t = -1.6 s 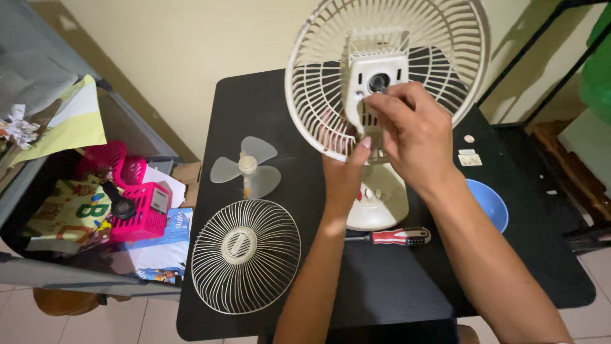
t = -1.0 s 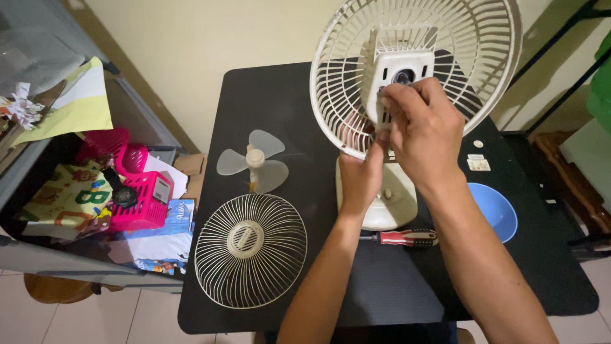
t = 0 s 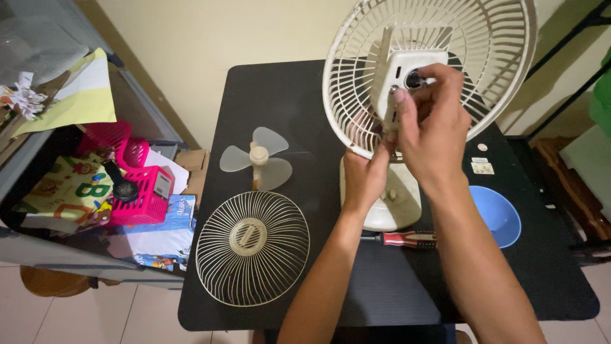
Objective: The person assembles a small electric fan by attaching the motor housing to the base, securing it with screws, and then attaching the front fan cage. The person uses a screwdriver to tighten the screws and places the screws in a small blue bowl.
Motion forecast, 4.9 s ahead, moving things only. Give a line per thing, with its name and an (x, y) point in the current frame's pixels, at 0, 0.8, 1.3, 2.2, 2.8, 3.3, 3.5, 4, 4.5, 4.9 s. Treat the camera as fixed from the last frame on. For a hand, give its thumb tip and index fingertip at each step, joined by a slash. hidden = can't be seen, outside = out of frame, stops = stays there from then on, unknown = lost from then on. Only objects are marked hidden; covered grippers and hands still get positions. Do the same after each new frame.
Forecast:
stars-and-stripes screwdriver: (399, 239) (397, 241) (421, 259) (477, 160) (478, 153) (462, 145) (456, 145) (456, 136) (469, 129) (468, 136)
left hand: (391, 134)/(381, 112) (376, 135)/(323, 112) (355, 125)/(321, 96) (371, 136)/(340, 108) (376, 135)/(345, 108) (380, 134)/(351, 103) (384, 131)/(351, 103) stops
right hand: (403, 94)/(427, 80) (412, 257)/(409, 228) (442, 282)/(438, 251) (484, 191)/(551, 191) (483, 181)/(544, 180) (463, 176)/(509, 166) (470, 187)/(496, 170) (474, 175)/(502, 155) (502, 156)/(521, 145) (494, 170)/(525, 143)

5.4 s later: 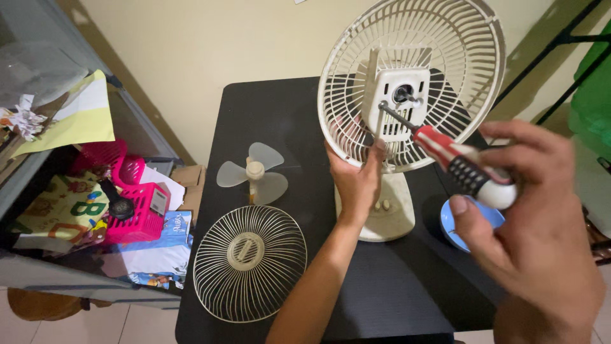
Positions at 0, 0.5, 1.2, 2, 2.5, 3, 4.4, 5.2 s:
stars-and-stripes screwdriver: (445, 151) (459, 135) (449, 139) (456, 128) (458, 130) (460, 133) (454, 132) (459, 132)
right hand: (453, 187)/(500, 151) (472, 163)/(508, 143) (463, 175)/(517, 133) (479, 152)/(512, 131) (485, 159)/(515, 128) (494, 173)/(518, 135) (492, 143)/(518, 132) (489, 160)/(539, 126)

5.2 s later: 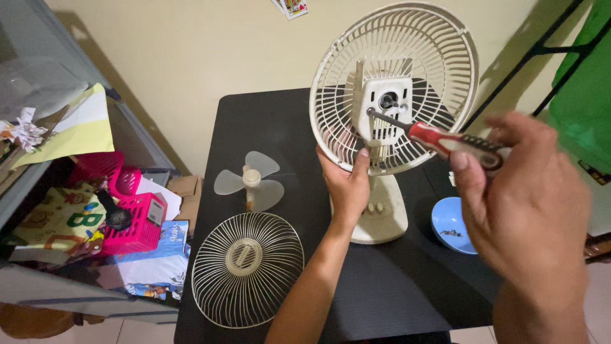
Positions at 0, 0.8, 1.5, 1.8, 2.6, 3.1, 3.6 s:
stars-and-stripes screwdriver: (437, 140) (431, 142) (429, 139) (428, 140) (428, 140) (424, 146) (433, 135)
left hand: (364, 151)/(336, 133) (365, 150)/(337, 134) (365, 151)/(339, 134) (364, 153)/(337, 131) (348, 145)/(334, 130) (348, 143)/(334, 132) (356, 146)/(336, 132)
right hand: (464, 165)/(504, 135) (444, 179)/(493, 137) (452, 159)/(489, 130) (446, 166)/(481, 131) (449, 167)/(484, 138) (444, 168)/(477, 137) (466, 173)/(485, 147)

